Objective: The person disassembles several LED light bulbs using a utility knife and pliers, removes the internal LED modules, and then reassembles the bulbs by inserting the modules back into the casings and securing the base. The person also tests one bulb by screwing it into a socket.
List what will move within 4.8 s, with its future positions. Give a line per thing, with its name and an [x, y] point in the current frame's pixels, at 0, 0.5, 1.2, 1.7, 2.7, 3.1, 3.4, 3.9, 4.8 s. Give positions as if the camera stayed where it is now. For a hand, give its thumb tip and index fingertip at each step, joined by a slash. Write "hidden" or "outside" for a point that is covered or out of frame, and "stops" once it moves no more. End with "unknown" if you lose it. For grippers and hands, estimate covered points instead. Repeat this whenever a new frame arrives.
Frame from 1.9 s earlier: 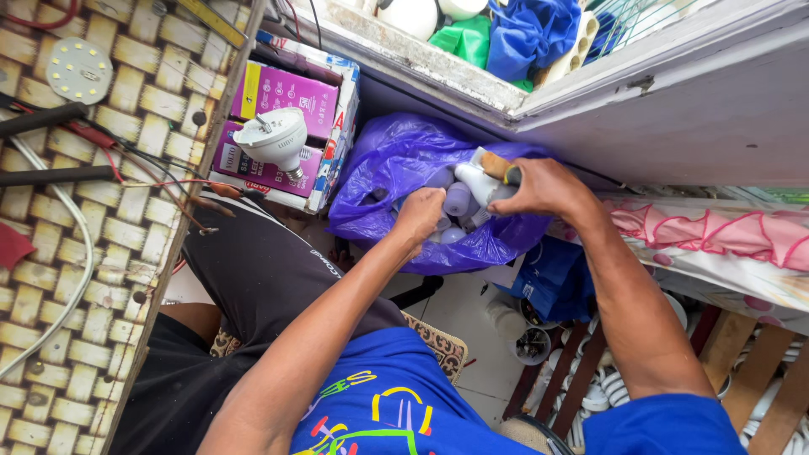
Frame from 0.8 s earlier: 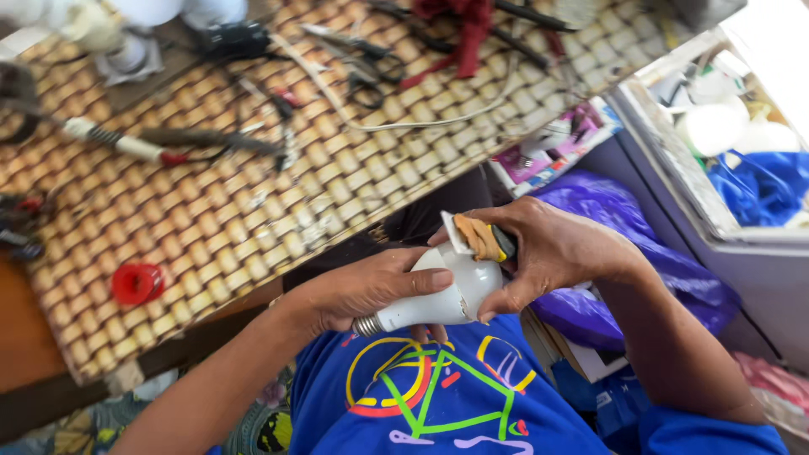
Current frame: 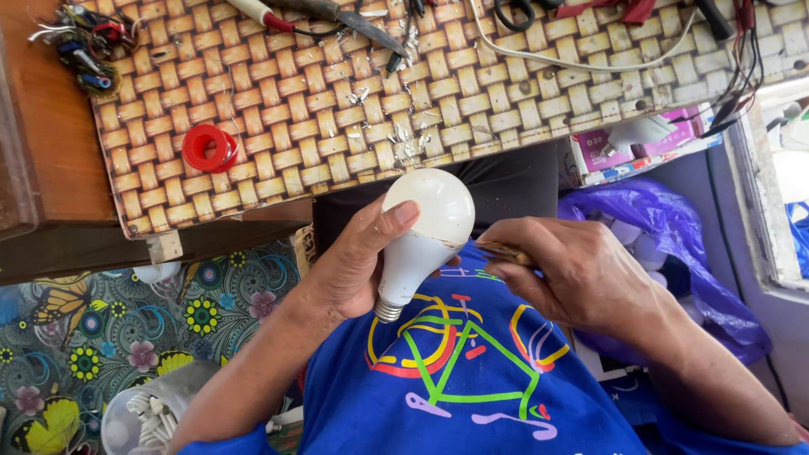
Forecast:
utility knife with taped black and yellow handle: [508, 254] [494, 260] [486, 247] [524, 232] [606, 148] [623, 161] [625, 167] [620, 183] [585, 174]
large white LED bulb: [420, 238] [425, 240] [419, 219] [417, 206] [441, 239] [442, 230] [441, 221] [439, 220] [473, 218]
large round translucent bulb dome: hidden hidden hidden hidden [525, 161] [542, 168] [543, 173] [518, 165] hidden
left hand: [414, 209]/[444, 199] [429, 231]/[442, 201] [436, 224]/[426, 177] [432, 216]/[424, 166] [455, 315]/[474, 182] [458, 304]/[464, 171] [459, 295]/[460, 160] [459, 291]/[454, 166] [489, 273]/[479, 169]
right hand: [493, 269]/[489, 240] [488, 270]/[479, 249] [480, 257]/[472, 233] [489, 256]/[474, 233] [563, 224]/[539, 122] [578, 232]/[558, 122] [576, 240]/[557, 131] [567, 207]/[545, 160] [541, 194]/[530, 181]

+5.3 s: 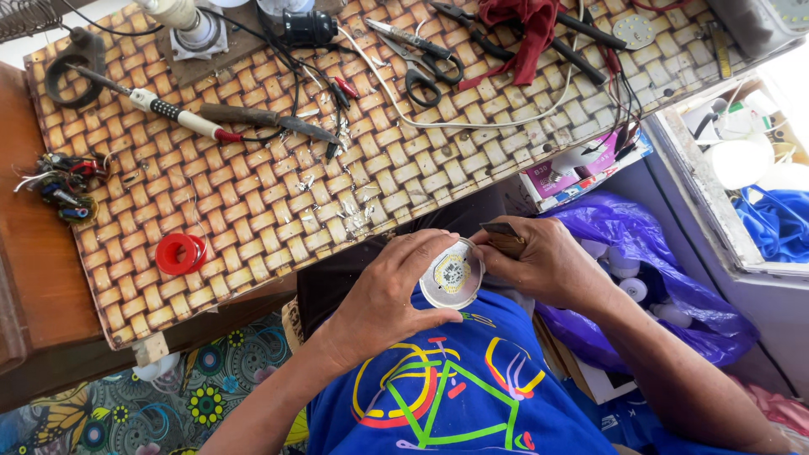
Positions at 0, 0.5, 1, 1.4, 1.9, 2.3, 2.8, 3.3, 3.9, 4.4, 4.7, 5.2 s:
utility knife with taped black and yellow handle: [504, 236] [543, 234] [568, 237] [703, 263] [670, 277] [668, 274] [664, 268] [658, 257] [523, 238] [483, 269] [455, 277] [439, 304]
large white LED bulb: [451, 274] [419, 252] hidden hidden hidden hidden hidden hidden hidden hidden hidden hidden
small white cylindrical LED bulb: hidden hidden hidden hidden hidden hidden [642, 260] [604, 252] [482, 264] [413, 246] [404, 270] [402, 276]
left hand: [462, 316]/[456, 237] [451, 271]/[443, 224] [457, 247]/[451, 215] [534, 245]/[537, 217] [648, 268]/[648, 254] [612, 265]/[613, 257] [617, 256]/[612, 247] [596, 283]/[583, 246] [501, 303]/[469, 255] [399, 230]/[430, 235] [409, 256]/[425, 244] [420, 276]/[425, 270]
right hand: [477, 251]/[473, 246] [518, 243]/[519, 228] [554, 243]/[556, 246] [687, 259]/[686, 267] [658, 281]/[659, 281] [597, 252]/[606, 244] [630, 269]/[647, 244] [600, 261]/[615, 214] [475, 291]/[479, 242] [469, 282]/[470, 254] [456, 276]/[446, 270] [435, 304]/[427, 296]

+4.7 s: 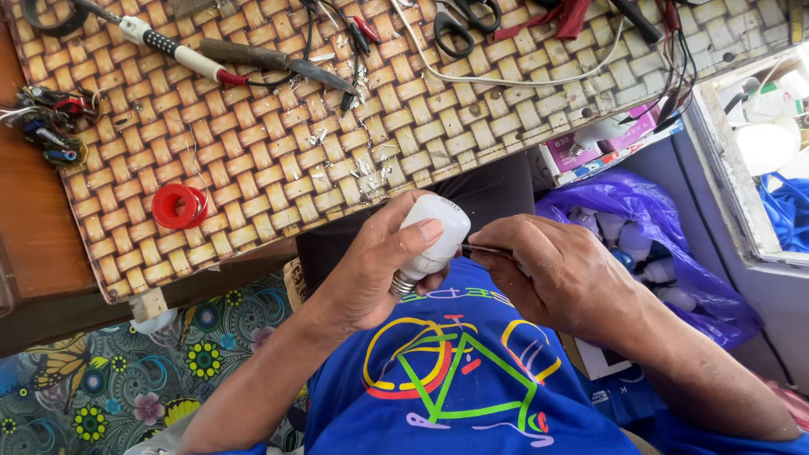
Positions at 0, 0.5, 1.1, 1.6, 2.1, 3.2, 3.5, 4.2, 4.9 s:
utility knife with taped black and yellow handle: [487, 250] [470, 279] [461, 257] [494, 204] [530, 194] [522, 205] [522, 209] stops
small white cylindrical LED bulb: [429, 240] [428, 246] [422, 226] [443, 237] [421, 257] [428, 256] [426, 258] [428, 261] [438, 261]
small translucent cylindrical bulb cover: hidden hidden hidden hidden [490, 223] [484, 232] [482, 235] [485, 241] [487, 243]
left hand: [437, 224]/[452, 213] [450, 247]/[453, 241] [438, 222]/[442, 213] [484, 263]/[449, 195] [479, 274]/[441, 198] [486, 268]/[463, 209] [483, 273]/[460, 213] [485, 292]/[458, 215] [489, 294]/[474, 219]
right hand: [488, 249]/[477, 242] [465, 279]/[455, 270] [452, 264]/[448, 254] [439, 259]/[455, 194] [516, 216]/[479, 184] [495, 231]/[471, 189] [497, 228]/[470, 191] [504, 229]/[469, 214] [500, 234]/[468, 218]

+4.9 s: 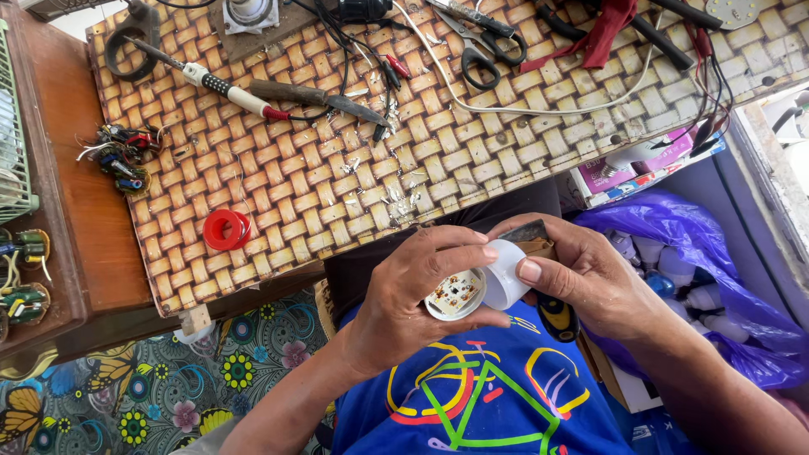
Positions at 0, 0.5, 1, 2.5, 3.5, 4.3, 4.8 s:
utility knife with taped black and yellow handle: [533, 244] [535, 243] [538, 239] [547, 234] [540, 242] [731, 236] [696, 265]
small white cylindrical LED bulb: [455, 291] [456, 285] [456, 277] [461, 266] [448, 261] hidden hidden
small translucent cylindrical bulb cover: [504, 273] [502, 272] [504, 267] [514, 257] [486, 253] hidden hidden
left hand: [506, 323]/[489, 252] [507, 325]/[479, 225] [497, 324]/[461, 243] [483, 312]/[471, 231] [475, 290]/[469, 234] [587, 260]/[596, 227] [704, 270]/[711, 250]
right hand: [516, 265]/[487, 247] [517, 266]/[488, 244] [519, 261]/[492, 240] [530, 250]/[502, 226] [505, 265]/[494, 230] [709, 239]/[698, 234] [679, 275]/[702, 255]

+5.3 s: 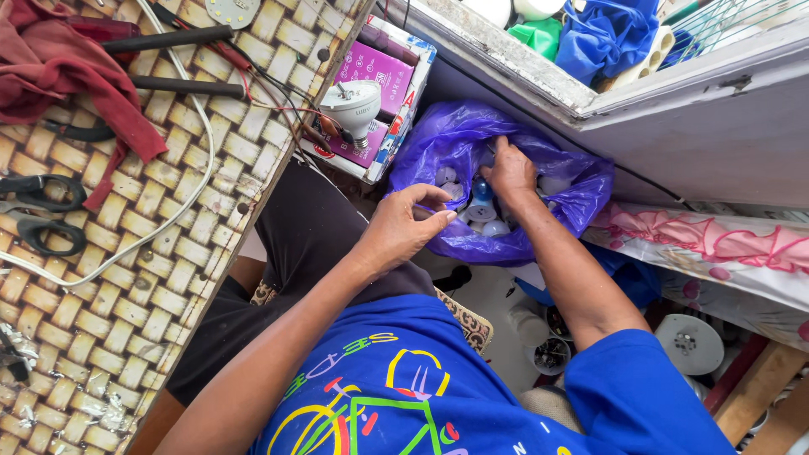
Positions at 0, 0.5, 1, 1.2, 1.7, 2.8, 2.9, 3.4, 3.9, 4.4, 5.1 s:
utility knife with taped black and yellow handle: [511, 168] [536, 172] [414, 291] [334, 365] outside [195, 419] [211, 399] [248, 397] [268, 379] [252, 396] [234, 393]
medium white cylindrical LED bulb: hidden [499, 181] [319, 312] [265, 364] [206, 451] outside [184, 450] outside outside outside outside
bluish-white cylindrical bulb cover: hidden hidden hidden hidden hidden hidden hidden [210, 399] [229, 373] [213, 402] [201, 418]
left hand: [451, 216]/[450, 198] [481, 204]/[465, 193] [305, 289]/[334, 265] [251, 347]/[280, 321] [202, 439]/[221, 404] outside/[163, 420] outside/[165, 409] outside outside outside outside
right hand: [485, 170]/[498, 150] [502, 184]/[516, 156] [392, 297]/[377, 276] [329, 370]/[319, 362] outside outside/[178, 385] outside/[189, 397] [202, 413]/[217, 334] [222, 374]/[231, 317] [205, 413]/[220, 339] [199, 432]/[210, 358]

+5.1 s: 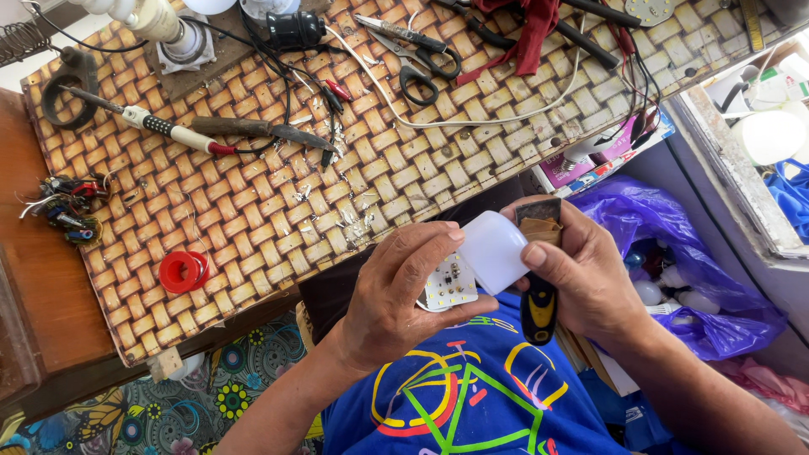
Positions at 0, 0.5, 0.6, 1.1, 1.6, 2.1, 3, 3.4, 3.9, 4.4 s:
utility knife with taped black and yellow handle: [540, 246] [494, 258] [489, 264] [521, 244] [684, 241] [671, 287] [754, 281] [640, 240] [520, 273] [505, 289]
medium white cylindrical LED bulb: [446, 283] [426, 288] [425, 293] hidden hidden hidden hidden hidden hidden hidden
bluish-white cylindrical bulb cover: [493, 252] [449, 266] [444, 270] hidden hidden hidden hidden hidden hidden hidden
small round white LED bulb: hidden hidden hidden hidden hidden hidden [708, 264] [584, 227] [477, 256] [469, 260]
left hand: [497, 303]/[456, 239] [455, 292]/[441, 237] [452, 297]/[439, 240] [461, 285]/[455, 240] [590, 255]/[595, 229] [650, 285]/[649, 270] [700, 256]/[669, 247] [609, 179]/[608, 194] [483, 217]/[499, 219] [497, 242]/[482, 232]
right hand: [525, 250]/[507, 219] [457, 281]/[460, 241] [456, 277]/[459, 244] [516, 263]/[513, 240] [672, 243]/[671, 235] [650, 300]/[661, 286] [702, 272]/[731, 254] [609, 249]/[620, 213] [527, 277]/[513, 266] [515, 288]/[503, 268]

